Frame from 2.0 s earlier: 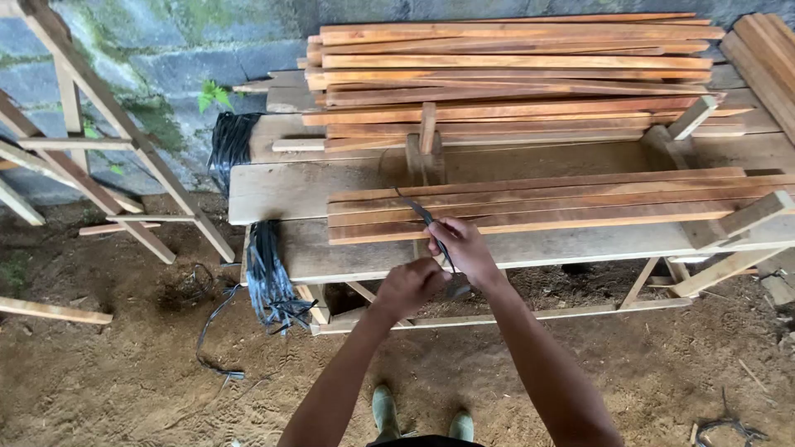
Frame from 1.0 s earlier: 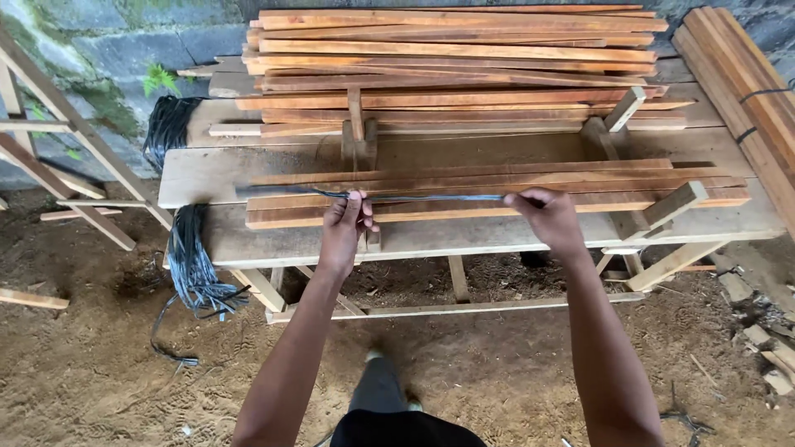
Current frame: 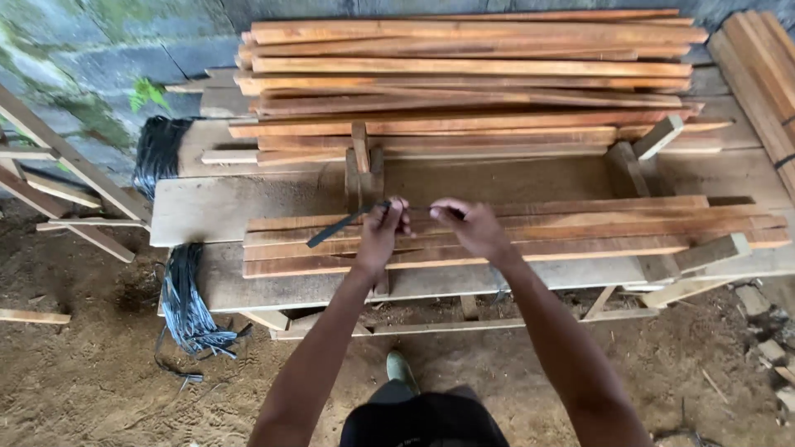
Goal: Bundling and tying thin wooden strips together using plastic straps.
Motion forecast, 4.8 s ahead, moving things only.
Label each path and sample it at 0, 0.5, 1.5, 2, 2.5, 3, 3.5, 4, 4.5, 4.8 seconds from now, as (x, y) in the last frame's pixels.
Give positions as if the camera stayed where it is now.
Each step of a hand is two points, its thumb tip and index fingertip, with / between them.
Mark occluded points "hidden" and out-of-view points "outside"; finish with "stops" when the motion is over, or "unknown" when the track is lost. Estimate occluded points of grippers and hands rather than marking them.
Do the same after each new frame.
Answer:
black plastic strap: (420, 210) (452, 192) (484, 198) (480, 181) (494, 193) (499, 202) (490, 194) (485, 191) (446, 217) (452, 212)
left hand: (396, 201)/(407, 207) (368, 190)/(375, 189) (435, 178)/(443, 180) (420, 183)/(427, 182) (401, 199)/(408, 198) (421, 271)/(426, 272) (411, 274)/(418, 275) (431, 269)/(432, 271) (435, 272)/(439, 278) (436, 276)/(440, 279)
right hand: (437, 218)/(433, 214) (523, 192)/(518, 186) (455, 188)/(450, 185) (463, 180)/(461, 177) (463, 179)/(458, 178) (449, 197)/(442, 200) (447, 206)/(445, 211) (446, 205)/(451, 213) (448, 216)/(454, 219) (462, 221)/(454, 213)

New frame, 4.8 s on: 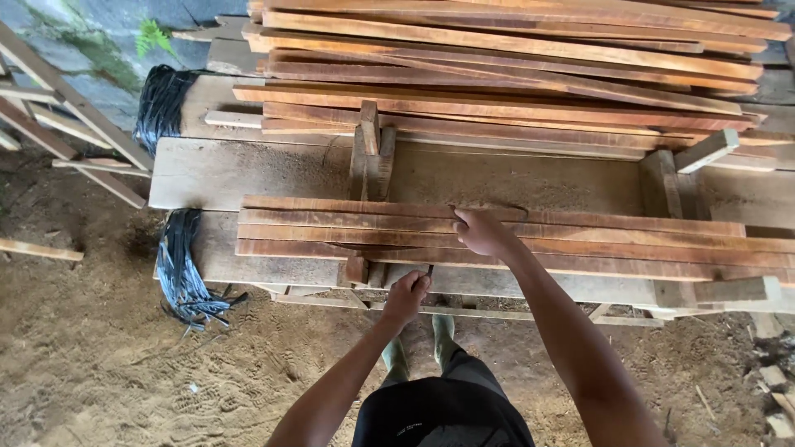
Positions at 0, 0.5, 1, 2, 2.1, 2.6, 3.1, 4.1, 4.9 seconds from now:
black plastic strap: (451, 216) (437, 228) (434, 240) (408, 221) (404, 219) (399, 208) (397, 216) (403, 223) (411, 217)
left hand: (427, 280)/(431, 282) (416, 283)/(418, 283) (375, 264)/(382, 268) (414, 191)/(421, 185) (412, 191)/(419, 186) (404, 193)/(405, 189) (407, 198)/(411, 194) (409, 215)/(398, 201) (409, 195)/(405, 197)
right hand: (458, 230)/(453, 218) (445, 226)/(437, 230) (440, 239)/(423, 222) (412, 191)/(419, 202) (414, 186)/(423, 200) (423, 186)/(421, 174) (419, 192)/(414, 192) (424, 200)/(422, 200) (429, 190)/(423, 186)

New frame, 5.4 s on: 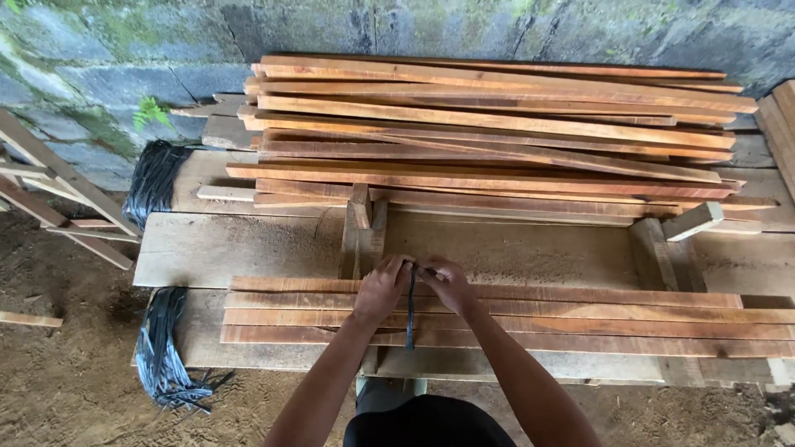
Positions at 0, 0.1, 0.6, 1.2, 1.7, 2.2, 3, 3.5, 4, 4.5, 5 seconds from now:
black plastic strap: (411, 300) (411, 300) (421, 292) (431, 294) (425, 293) (431, 288) (420, 290) (417, 289) (420, 294) (414, 294) (412, 294)
left hand: (407, 265)/(409, 256) (405, 263)/(407, 258) (410, 262)/(413, 266) (424, 277)/(429, 263) (416, 264)/(420, 256) (415, 263)/(416, 258) (409, 269)/(399, 254) (405, 263)/(396, 253) (416, 272)/(407, 283) (406, 268)/(397, 287) (410, 271)/(399, 292)
right hand: (419, 270)/(415, 264) (424, 266)/(419, 260) (442, 247)/(430, 263) (427, 264)/(424, 261) (425, 258)/(424, 260) (427, 267)/(426, 252) (425, 267)/(424, 265) (424, 266)/(422, 260) (418, 271)/(419, 265) (421, 264)/(420, 261) (417, 269)/(417, 268)

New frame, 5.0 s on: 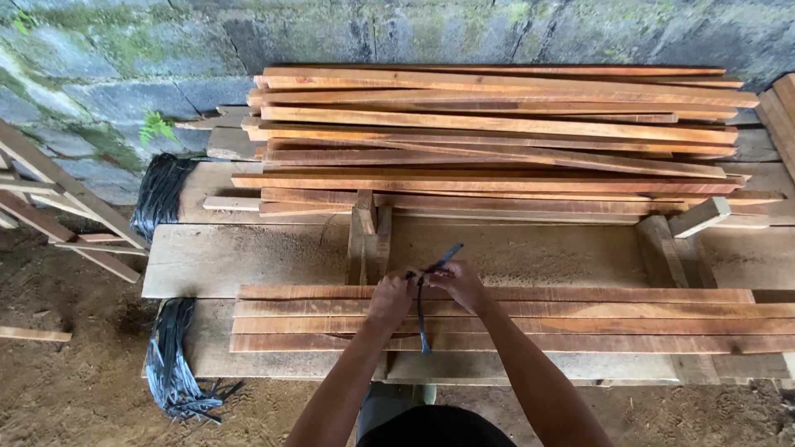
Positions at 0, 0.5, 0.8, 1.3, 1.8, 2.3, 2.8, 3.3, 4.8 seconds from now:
left hand: (417, 278)/(406, 300) (415, 284)/(409, 288) (418, 288)/(406, 296) (408, 281)/(403, 273) (403, 290)/(405, 270) (411, 277)/(408, 265) (399, 272)/(395, 271) (409, 292)/(412, 285) (403, 281)/(412, 278)
right hand: (423, 277)/(424, 276) (426, 268)/(426, 274) (423, 264)/(429, 274) (419, 282)/(418, 276) (420, 300)/(422, 273) (411, 320)/(415, 272) (422, 282)/(423, 276) (421, 279)/(424, 277) (430, 256)/(425, 263)

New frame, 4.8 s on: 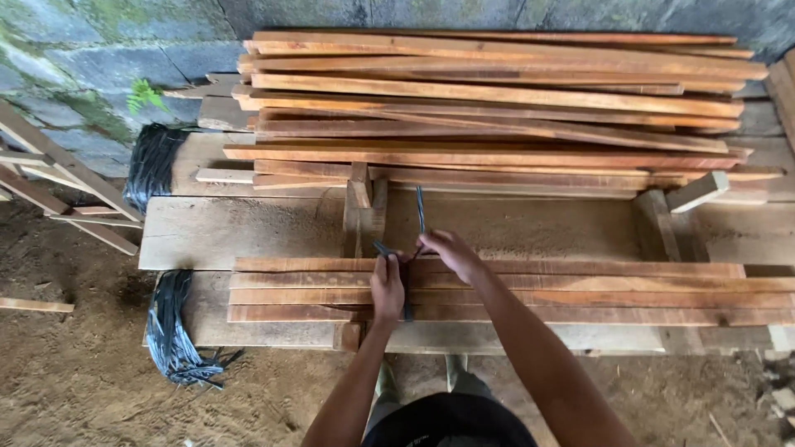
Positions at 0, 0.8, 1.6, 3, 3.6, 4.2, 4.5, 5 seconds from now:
black plastic strap: (407, 266) (404, 269) (400, 270) (399, 279) (401, 269) (405, 274) (404, 278) (400, 282)
left hand: (391, 255)/(401, 252) (394, 255)/(406, 265) (394, 263)/(406, 271) (392, 268)/(401, 276) (390, 258)/(402, 267) (392, 259)/(403, 266) (394, 269)/(402, 260) (390, 271)/(405, 278)
right hand: (419, 231)/(415, 239) (409, 214)/(411, 223) (390, 221)/(393, 233) (387, 227)/(394, 239) (397, 234)/(399, 242) (402, 215)/(401, 229) (400, 222)/(398, 234) (395, 234)/(399, 245)

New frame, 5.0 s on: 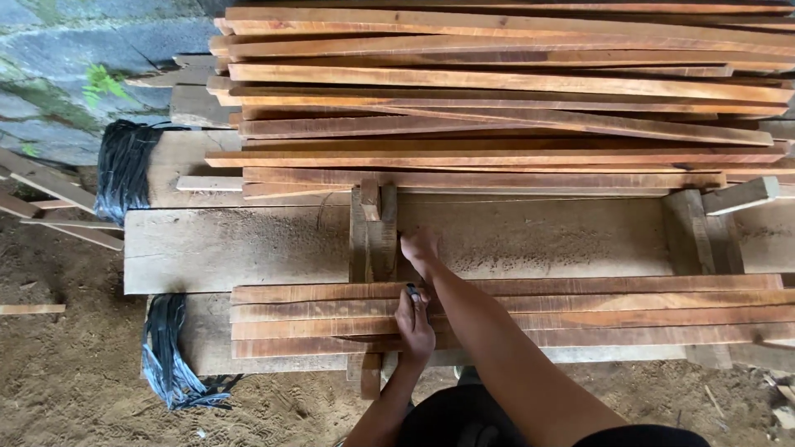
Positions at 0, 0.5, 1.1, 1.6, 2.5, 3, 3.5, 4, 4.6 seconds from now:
left hand: (411, 294)/(427, 302) (405, 287)/(418, 293) (412, 297)/(426, 304) (412, 295)/(427, 302) (412, 295)/(427, 295) (409, 294)/(423, 296) (412, 281)/(427, 292) (414, 254)/(419, 257) (412, 248)/(417, 243)
right hand: (406, 235)/(410, 247) (417, 226)/(416, 239) (409, 228)/(409, 246) (407, 234)/(408, 249) (407, 235)/(407, 251) (400, 234)/(403, 248) (421, 228)/(421, 241) (448, 261)/(444, 267) (429, 297)/(433, 297)

